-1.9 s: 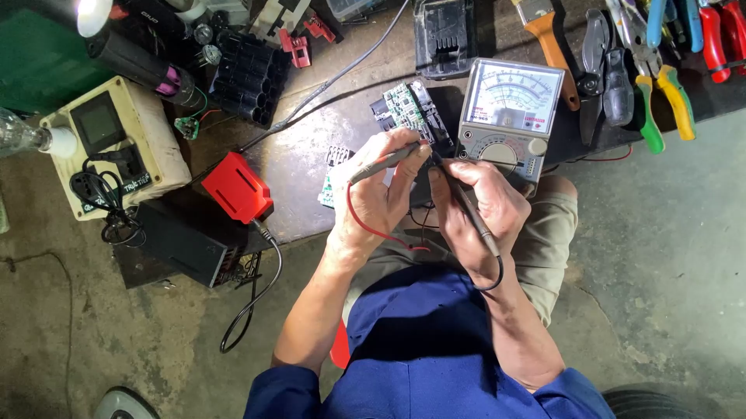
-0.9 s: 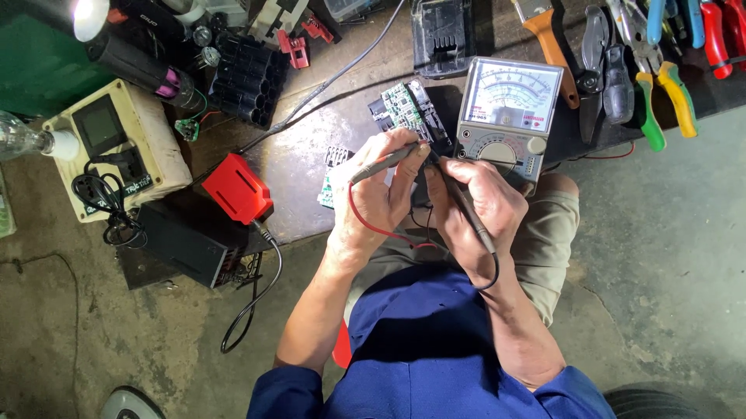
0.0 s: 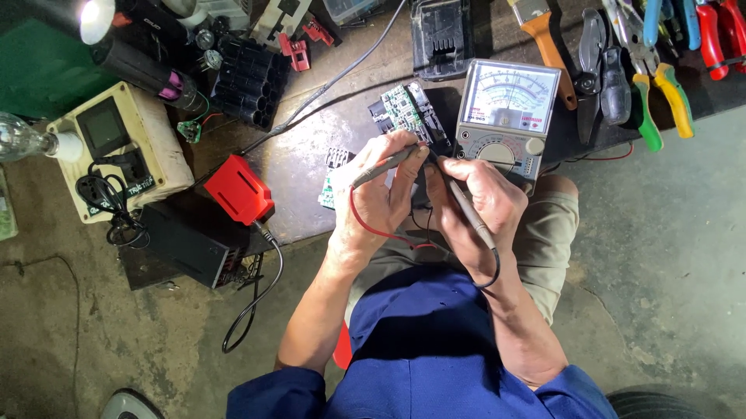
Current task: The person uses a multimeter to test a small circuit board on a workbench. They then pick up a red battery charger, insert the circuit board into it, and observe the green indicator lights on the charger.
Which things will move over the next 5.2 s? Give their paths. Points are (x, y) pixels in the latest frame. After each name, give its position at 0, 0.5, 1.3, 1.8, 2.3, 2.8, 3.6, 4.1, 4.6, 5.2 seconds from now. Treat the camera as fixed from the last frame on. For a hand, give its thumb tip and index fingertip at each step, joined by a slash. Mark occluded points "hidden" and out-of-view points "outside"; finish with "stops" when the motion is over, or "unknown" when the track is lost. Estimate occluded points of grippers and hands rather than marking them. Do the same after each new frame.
analog multimeter: (506, 125) (506, 125) (504, 127) (504, 127) (504, 128) (490, 128) stops
test probe with red lead: (386, 165) (348, 214) (350, 122) (349, 115) (369, 233) (466, 246) (352, 207) (361, 194) stops
test probe with black lead: (467, 206) (532, 224) (570, 185) (570, 185) (574, 189) (543, 263) (515, 234) (493, 194) (481, 186) (475, 185)
left hand: (414, 154)/(418, 134) (356, 165)/(360, 146) (380, 100)/(374, 99) (383, 99)/(373, 97) (346, 185)/(394, 239) (471, 265)/(489, 235) (392, 183)/(389, 162) (397, 173)/(394, 151) stops
right hand: (431, 170)/(443, 170) (505, 170)/(499, 168) (555, 139)/(566, 128) (556, 137)/(565, 128) (557, 142)/(565, 131) (510, 234)/(549, 210) (492, 212)/(498, 175) (450, 176)/(457, 162) (440, 166)/(445, 153) (433, 164)/(439, 152)

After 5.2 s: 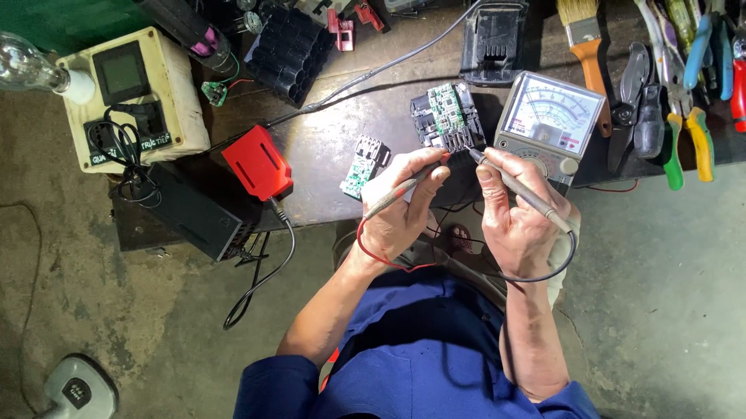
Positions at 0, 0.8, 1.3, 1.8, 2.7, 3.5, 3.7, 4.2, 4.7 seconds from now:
test probe with red lead: (402, 189) (410, 182) (410, 178) (410, 168) (417, 165) (415, 166) (415, 166) (407, 167) (414, 169)
test probe with black lead: (523, 192) (523, 191) (525, 194) (523, 210) (512, 209) (522, 207) (521, 207) stops
left hand: (444, 170)/(444, 149) (449, 163)/(451, 143) (447, 161)/(452, 148) (456, 154)/(456, 138) (457, 152)/(461, 136) (460, 152)/(460, 137) (458, 153)/(460, 135) (448, 157)/(453, 137) (453, 158)/(457, 136)
right hand: (484, 166)/(490, 154) (484, 165)/(491, 156) (484, 171)/(489, 157) (478, 181)/(488, 167) (469, 177)/(480, 165) (487, 178)/(493, 163) (485, 178)/(493, 164) (483, 177)/(492, 164) (479, 173)/(487, 162)

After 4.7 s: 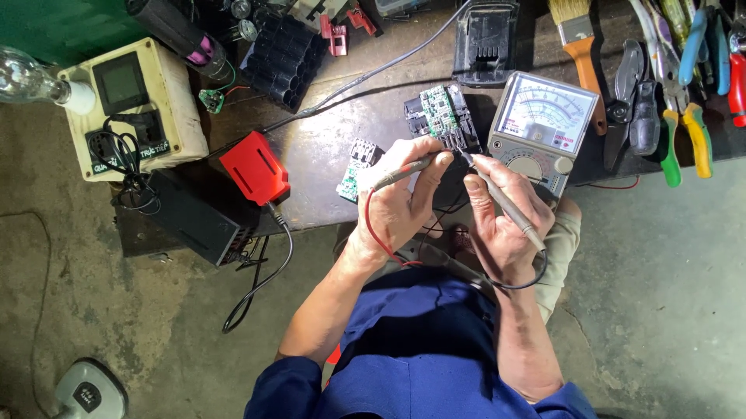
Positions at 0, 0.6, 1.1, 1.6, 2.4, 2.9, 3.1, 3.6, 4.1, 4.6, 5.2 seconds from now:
test probe with red lead: (404, 171) (406, 166) (409, 165) (409, 166) (410, 169) (407, 166) (413, 166) (419, 164) (418, 165) (395, 176) (390, 182)
left hand: (443, 160)/(446, 138) (447, 154)/(450, 139) (446, 155)/(451, 138) (449, 156)/(454, 139) (449, 159)/(455, 137) (451, 154)/(454, 133) (453, 156)/(456, 135) (450, 159)/(453, 126) (460, 162)/(456, 132) (442, 165)/(443, 149) (431, 165)/(434, 147)

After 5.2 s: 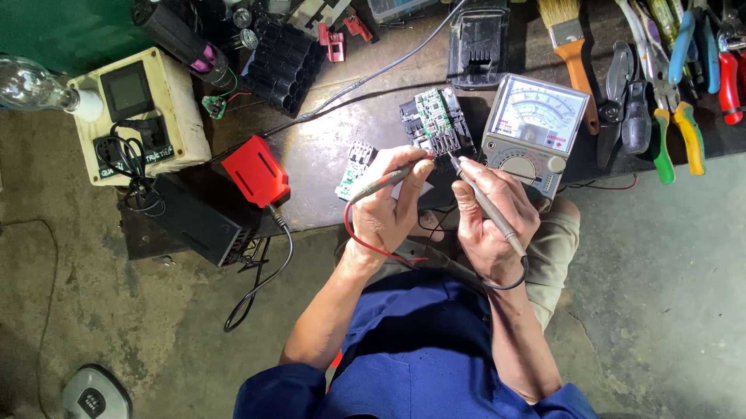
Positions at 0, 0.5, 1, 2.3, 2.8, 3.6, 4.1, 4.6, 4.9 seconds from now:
test probe with red lead: (385, 182) (384, 179) (387, 178) (392, 166) (398, 163) (400, 160) (398, 157) (392, 162) (386, 162)
left hand: (424, 165)/(427, 147) (423, 164)/(426, 144) (425, 164)/(429, 144) (430, 159)/(431, 142) (438, 153)/(436, 137) (436, 153)/(436, 142) (434, 152)/(437, 141) (431, 156)/(433, 144) (423, 156)/(427, 146)

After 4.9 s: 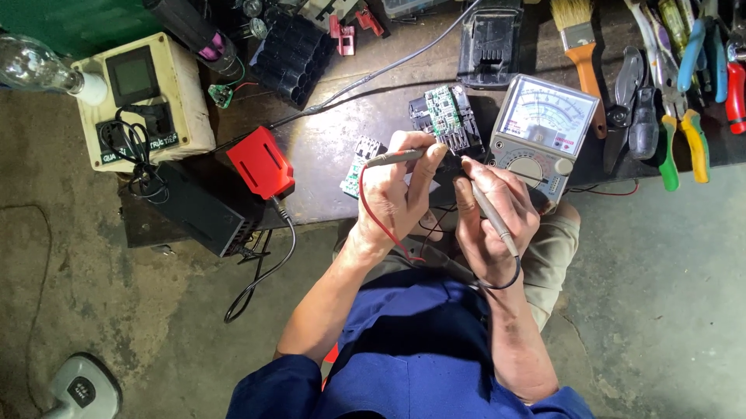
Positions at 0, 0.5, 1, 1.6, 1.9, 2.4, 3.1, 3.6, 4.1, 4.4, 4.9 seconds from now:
analog multimeter: (536, 140) (536, 140) (536, 140) (536, 140) (536, 140) (536, 140) (536, 140) (536, 140) (542, 216) (508, 240) hidden
test probe with red lead: (396, 157) (408, 153) (414, 154) (415, 154) (414, 154) (412, 157) (413, 157) (445, 249) (471, 298) (452, 295) hidden
test probe with black lead: (492, 215) (497, 217) (496, 217) (496, 217) (497, 217) (499, 219) (495, 218) (592, 252) (596, 282) (546, 292) hidden
left hand: (434, 153)/(439, 143) (445, 148)/(446, 140) (449, 149)/(450, 137) (448, 148)/(447, 139) (449, 148)/(447, 141) (447, 147)/(446, 140) (447, 148)/(446, 140) (465, 225)/(480, 210) (492, 293)/(508, 265) (477, 282)/(485, 269) (451, 193)/(459, 208)
right hand: (458, 177)/(467, 167) (458, 181)/(472, 174) (458, 180)/(469, 174) (457, 180)/(468, 174) (459, 179)/(468, 174) (462, 180)/(471, 175) (460, 176)/(467, 172) (609, 208)/(611, 194) (566, 258)/(591, 250) (522, 278)/(531, 270) (516, 192)/(524, 178)

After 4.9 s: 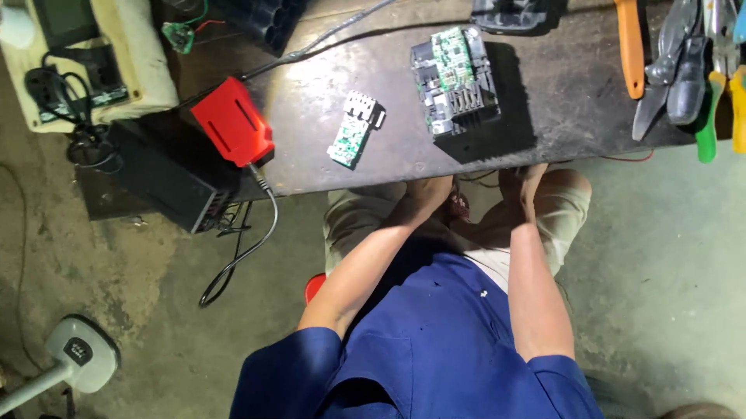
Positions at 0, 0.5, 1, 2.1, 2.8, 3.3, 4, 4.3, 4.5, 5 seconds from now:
red battery charger: (233, 122) (233, 122) (233, 122) (233, 122) (233, 122) (237, 118) (261, 155) (419, 170) (471, 161) (497, 156)
left hand: (453, 155)/(460, 171) (438, 155)/(435, 155) (382, 227)/(379, 206) (144, 217)/(112, 200) outside outside outside outside outside (380, 181)/(339, 112)
right hand: (524, 155)/(533, 139) (556, 144)/(569, 132) (511, 146)/(528, 134) (512, 138)/(535, 119) (377, 221)/(377, 230) (245, 160)/(239, 105) (256, 198)/(269, 143) (396, 208)/(427, 170) (441, 202)/(496, 172) (473, 199)/(524, 160)

